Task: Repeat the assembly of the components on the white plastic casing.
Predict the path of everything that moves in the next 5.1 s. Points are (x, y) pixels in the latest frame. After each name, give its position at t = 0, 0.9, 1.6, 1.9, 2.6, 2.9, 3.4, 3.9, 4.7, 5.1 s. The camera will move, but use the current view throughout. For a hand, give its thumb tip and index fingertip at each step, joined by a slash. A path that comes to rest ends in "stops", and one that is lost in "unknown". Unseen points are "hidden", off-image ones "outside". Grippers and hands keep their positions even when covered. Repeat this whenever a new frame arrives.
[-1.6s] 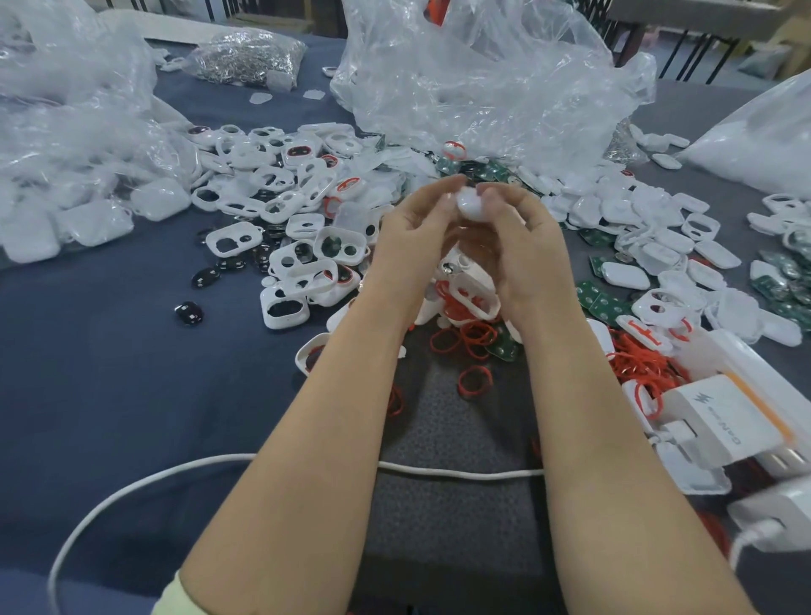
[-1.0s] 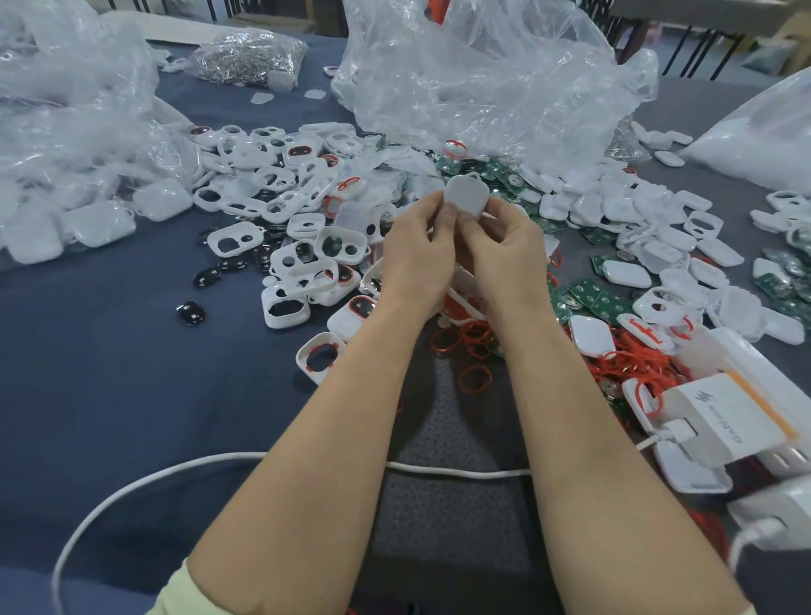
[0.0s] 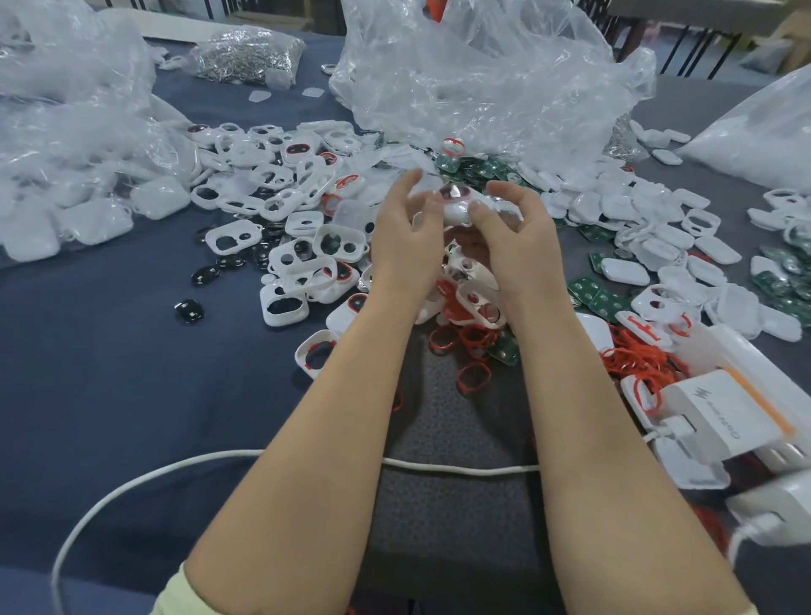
white casing with black and red button: (464, 208) (450, 199) (464, 209) (461, 210) (461, 211) (450, 211) (450, 212) (458, 213) stops
left hand: (431, 197)/(422, 177) (444, 189)/(447, 191) (449, 193)/(465, 187) (445, 194)/(454, 191) (450, 200)/(452, 198) (439, 195)/(437, 194) (440, 197)/(437, 197) (437, 200)/(448, 198) stops
right hand: (472, 205)/(480, 188) (459, 208)/(456, 202) (467, 197)/(458, 193) (466, 202)/(455, 197) (463, 205)/(454, 202) (458, 205)/(442, 189) (461, 212)/(446, 190) (466, 205)/(459, 194) (467, 204)/(460, 193) (453, 221)/(456, 216)

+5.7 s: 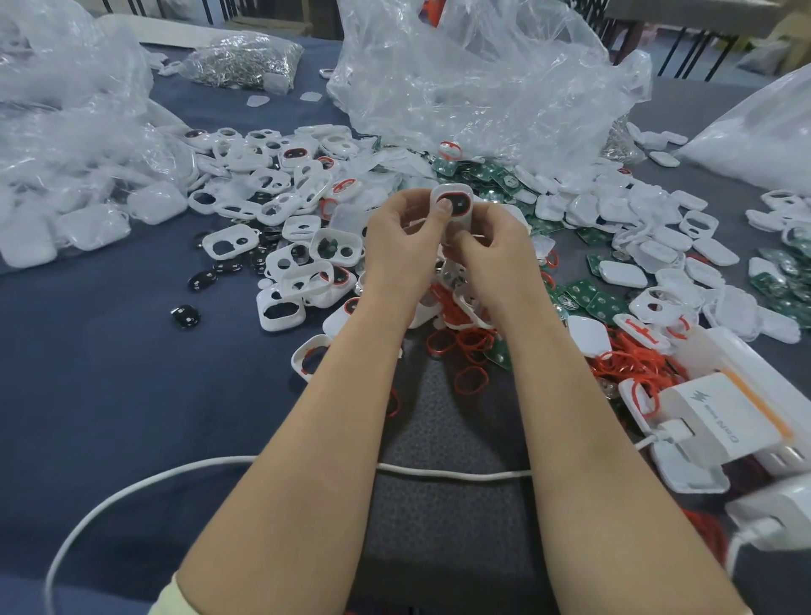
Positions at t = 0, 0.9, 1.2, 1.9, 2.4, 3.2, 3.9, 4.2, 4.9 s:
white casing with black and red button: (451, 209) (453, 207) (463, 210) (452, 213) (461, 214) (459, 217) (436, 201) (441, 210) (433, 207)
left hand: (444, 201)/(442, 198) (443, 197)/(443, 195) (448, 204)/(454, 198) (439, 200)/(434, 198) (442, 201)/(443, 197) (437, 207)/(449, 203) (422, 175)/(444, 206) (431, 228)/(431, 210) (419, 211)/(427, 177)
right hand: (452, 226)/(444, 215) (456, 205)/(448, 194) (462, 202)/(457, 195) (461, 208)/(448, 197) (467, 209)/(453, 202) (466, 207)/(453, 208) (451, 208)/(437, 191) (438, 230)/(440, 217) (438, 214)/(423, 171)

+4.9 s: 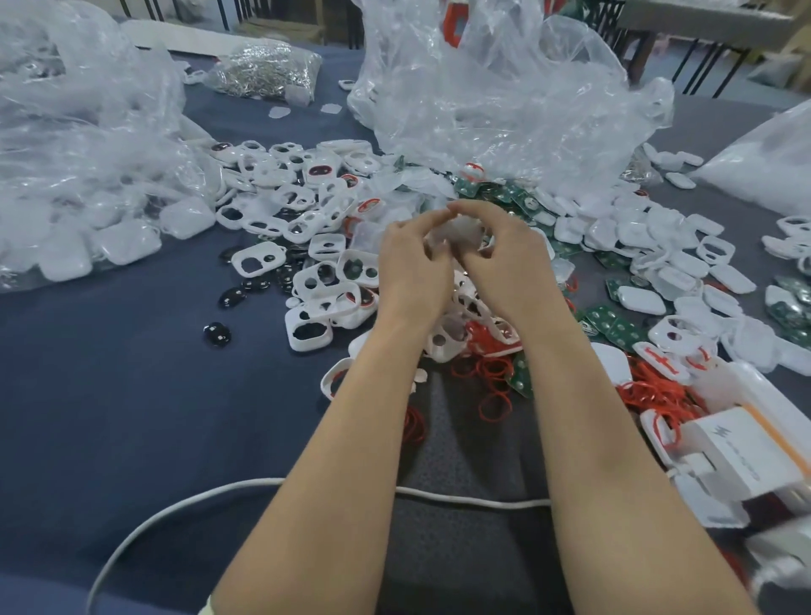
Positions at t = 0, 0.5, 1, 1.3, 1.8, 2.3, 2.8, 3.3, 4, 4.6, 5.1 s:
white casing with black and red button: (457, 232) (437, 362) (467, 261) (460, 257) (452, 264) (455, 262) (459, 295) (463, 312) (456, 288) (462, 325) (457, 264)
left hand: (444, 236)/(452, 203) (426, 244)/(434, 246) (458, 292)/(453, 305) (399, 225)/(418, 266) (427, 245)/(442, 241) (432, 254)/(447, 240) (452, 278)/(451, 270) (449, 301)/(444, 297) (447, 272)/(447, 279) (455, 315)/(439, 322) (430, 244)/(437, 257)
right hand: (462, 240)/(448, 197) (426, 364)/(424, 352) (466, 264)/(477, 250) (457, 273)/(456, 250) (464, 258)/(468, 223) (455, 263)/(471, 257) (467, 287)/(459, 289) (446, 308)/(459, 291) (455, 282)/(464, 293) (453, 314)/(450, 302) (469, 270)/(452, 257)

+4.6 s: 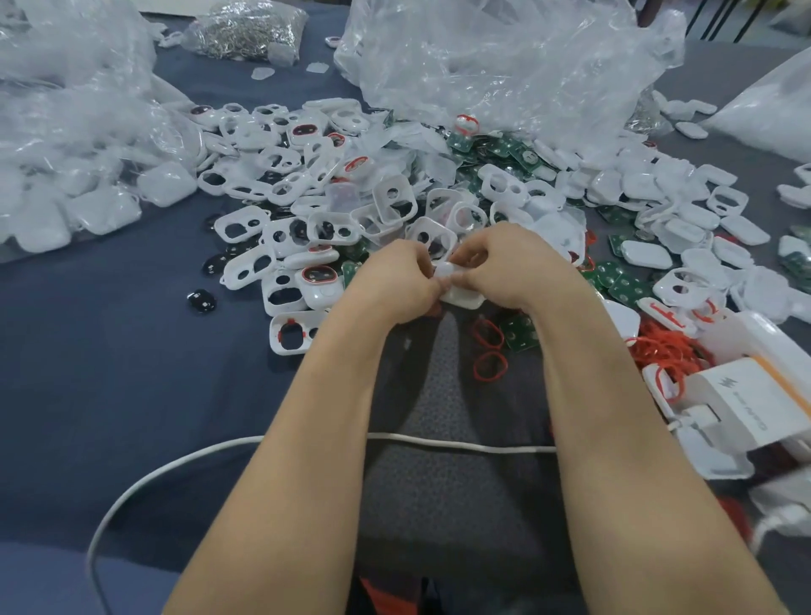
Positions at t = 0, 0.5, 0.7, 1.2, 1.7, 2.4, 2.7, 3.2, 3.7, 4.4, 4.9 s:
white casing with black and red button: (457, 285) (450, 220) (453, 203) (449, 204) (451, 204) (447, 219) (449, 207) (449, 209) (452, 216) (454, 217) (443, 218)
left hand: (450, 275)/(432, 282) (421, 199)/(429, 213) (438, 219)/(430, 205) (441, 214)/(442, 210) (434, 206)/(444, 208) (421, 190)/(430, 203) (444, 205)/(451, 209) (440, 205)/(452, 208) (438, 198)/(448, 201) (445, 203)/(450, 203) (431, 200)/(429, 202)
right hand: (448, 274)/(444, 263) (463, 225)/(444, 212) (468, 212)/(471, 183) (457, 218)/(459, 178) (464, 213)/(462, 192) (446, 215)/(464, 204) (448, 211)/(453, 200) (454, 208)/(449, 199) (458, 205)/(453, 205) (456, 209)/(443, 209) (447, 216)/(431, 213)

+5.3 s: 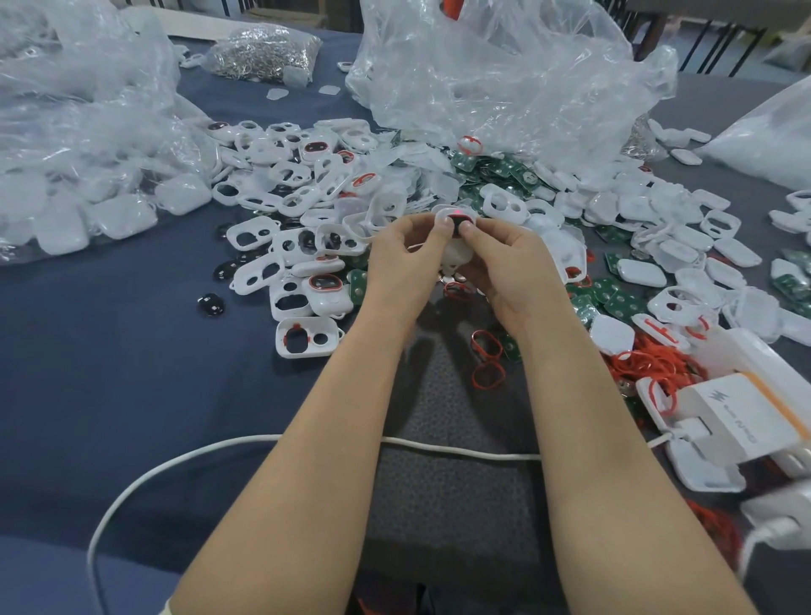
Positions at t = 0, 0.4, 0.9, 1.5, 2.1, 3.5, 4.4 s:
white casing with black and red button: (455, 232) (450, 234) (451, 232) (455, 232) (445, 231) (386, 191) (190, 99)
left hand: (445, 218)/(452, 218) (431, 219)/(444, 217) (438, 222)/(445, 219) (441, 227)/(447, 222) (433, 217)/(430, 219) (379, 177)/(378, 188) (219, 117)/(231, 120)
right hand: (457, 229)/(446, 224) (452, 224)/(443, 223) (452, 229)/(440, 225) (455, 229)/(446, 226) (449, 232)/(431, 223) (396, 213)/(402, 197) (282, 127)/(274, 114)

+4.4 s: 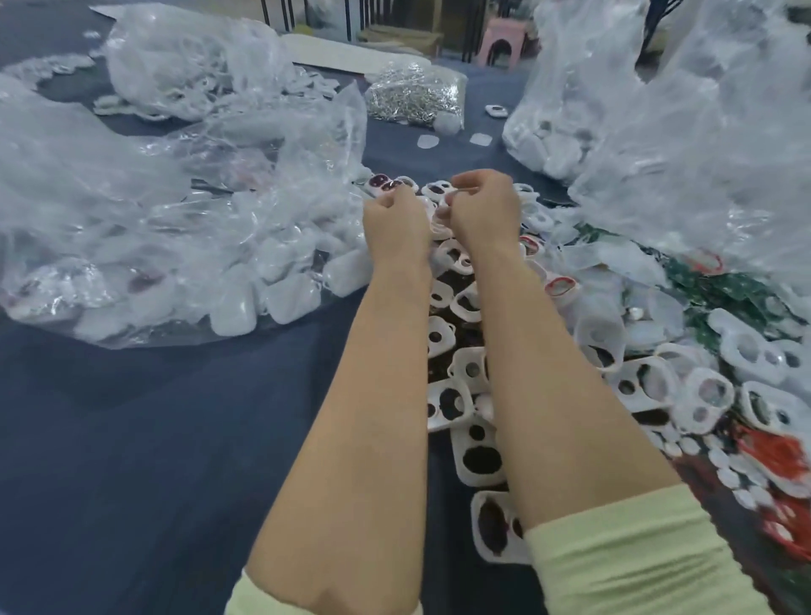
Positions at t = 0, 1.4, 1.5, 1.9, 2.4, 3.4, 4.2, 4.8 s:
white casing with black and red button: (394, 189) (453, 241) stops
empty white casing shell: hidden (680, 365) (669, 357) (680, 366) (696, 370) (696, 371) (702, 379) (714, 376)
red oval ring: (706, 488) (706, 488) (705, 488) outside (764, 393) (723, 400) (734, 411) (746, 408)
left hand: (404, 196)/(417, 201) (666, 346)/(685, 361) (664, 343)/(667, 343) (670, 355)/(678, 359) (675, 359)/(679, 356) (664, 365)/(680, 364) (676, 368)/(701, 380) (694, 374)/(723, 385)
right hand: (459, 203)/(449, 185) (753, 415)/(756, 387) (696, 468)/(706, 449) (763, 394)/(770, 397) (728, 381)/(753, 355) (708, 396)/(709, 371) (706, 401)/(704, 378) (746, 385)/(745, 386)

